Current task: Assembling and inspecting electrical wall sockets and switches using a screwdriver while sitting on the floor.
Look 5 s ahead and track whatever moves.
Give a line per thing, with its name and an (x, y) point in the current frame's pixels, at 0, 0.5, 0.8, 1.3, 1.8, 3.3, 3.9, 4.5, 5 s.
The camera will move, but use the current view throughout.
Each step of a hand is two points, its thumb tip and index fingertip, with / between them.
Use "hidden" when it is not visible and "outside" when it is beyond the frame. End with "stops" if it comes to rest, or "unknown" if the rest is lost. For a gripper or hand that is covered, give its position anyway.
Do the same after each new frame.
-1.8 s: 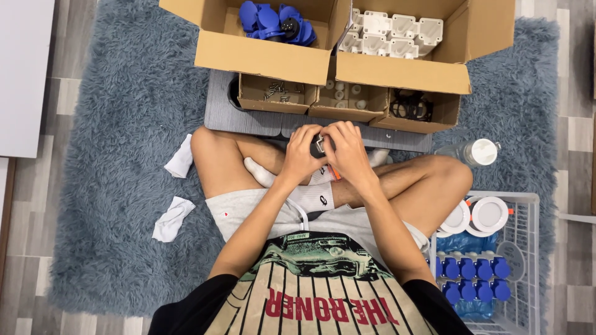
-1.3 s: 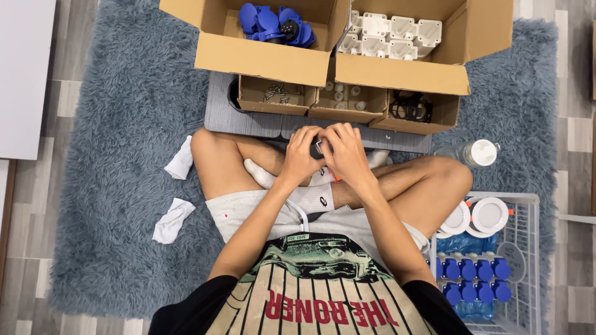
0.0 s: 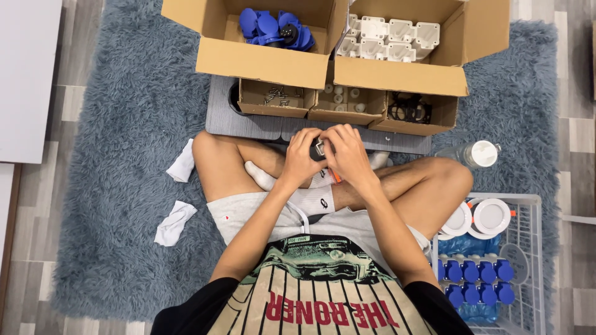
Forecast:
right hand: (326, 139)/(321, 139) (326, 138)/(322, 138) (326, 139)/(322, 138) (325, 140)/(320, 139) (325, 140)/(321, 138) (326, 142)/(321, 140) (333, 141)/(329, 136) (342, 136)/(342, 134) (331, 145)/(329, 141)

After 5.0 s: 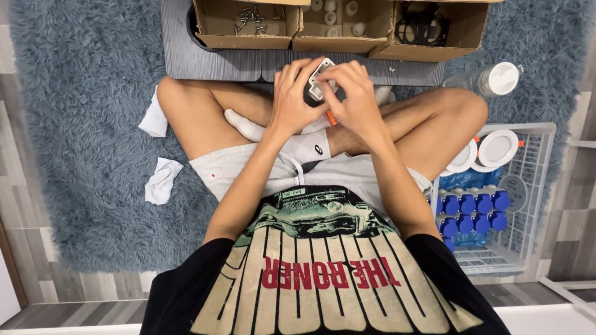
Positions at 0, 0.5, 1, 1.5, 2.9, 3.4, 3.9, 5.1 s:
white plastic socket housing: (320, 80) (317, 80) (316, 81) (318, 81) (315, 80) (321, 82) (319, 71) (323, 66)
left hand: (332, 100)/(322, 59) (331, 99)/(323, 58) (330, 98)/(322, 56) (332, 97)/(323, 56) (329, 95)/(322, 56) (334, 101)/(320, 60) (327, 88)/(319, 45) (327, 84)/(321, 46)
right hand: (323, 87)/(321, 82) (317, 81)/(313, 80) (316, 81)/(312, 81) (317, 81)/(311, 80) (317, 81)/(313, 79) (348, 74)/(348, 66) (350, 75)/(350, 66) (345, 67)/(348, 57)

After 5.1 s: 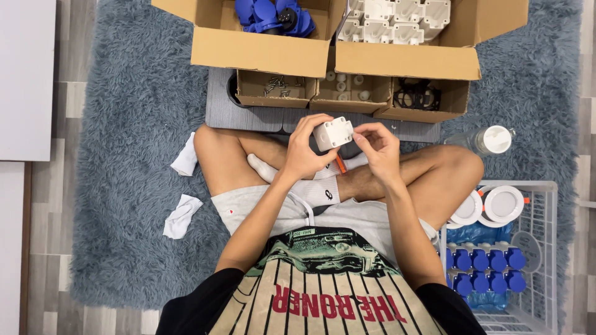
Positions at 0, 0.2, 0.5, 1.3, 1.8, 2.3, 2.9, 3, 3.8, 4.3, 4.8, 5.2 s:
right hand: (352, 136)/(354, 128) (354, 136)/(354, 128) (355, 134)/(358, 127) (337, 123)/(334, 119) (333, 124)/(329, 121) stops

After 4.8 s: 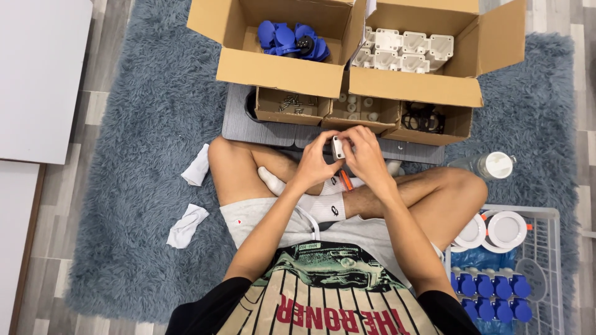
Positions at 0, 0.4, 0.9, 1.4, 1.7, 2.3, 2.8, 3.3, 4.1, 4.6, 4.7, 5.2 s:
white plastic socket housing: (340, 147) (340, 147) (340, 147) (340, 147) (340, 147) (340, 147) (340, 146) (340, 148) (347, 146) (335, 156) (333, 159) (345, 168)
left hand: (343, 162)/(339, 134) (344, 162)/(339, 134) (344, 162)/(339, 134) (343, 162)/(339, 134) (344, 162)/(339, 134) (344, 162)/(339, 134) (343, 161)/(339, 133) (341, 163)/(334, 136) (347, 164)/(341, 136) (339, 166)/(336, 142) (330, 160)/(333, 143) (346, 185)/(346, 162)
right hand: (344, 141)/(339, 138) (344, 139)/(340, 137) (345, 139)/(339, 137) (344, 138)/(339, 137) (344, 139)/(339, 137) (344, 139)/(339, 137) (344, 138)/(339, 136) (357, 146)/(355, 143) (361, 153)/(358, 153) (367, 146)/(361, 143) (365, 146)/(360, 144) (354, 169)/(349, 152)

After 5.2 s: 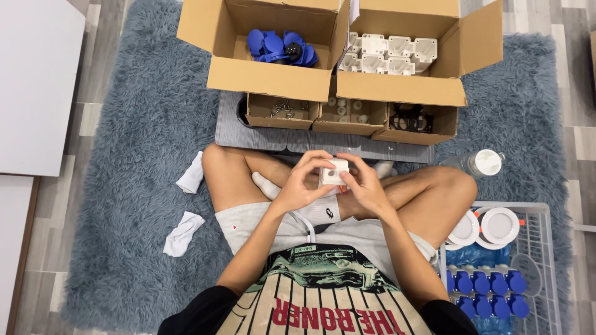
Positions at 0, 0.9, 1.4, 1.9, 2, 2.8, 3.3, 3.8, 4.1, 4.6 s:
left hand: (335, 189)/(334, 166) (324, 176)/(329, 156) (328, 182)/(329, 156) (327, 181)/(328, 155) (323, 176)/(328, 155) (325, 183)/(327, 157) (327, 184)/(329, 155) (328, 186)/(331, 165) (324, 181)/(326, 156) (323, 181)/(327, 155)
right hand: (343, 173)/(338, 156) (339, 186)/(341, 160) (339, 185)/(341, 160) (342, 184)/(346, 156) (340, 187)/(343, 160) (338, 195)/(341, 163) (337, 191)/(339, 168) (343, 184)/(342, 161) (337, 192)/(339, 164) (336, 191)/(337, 165)

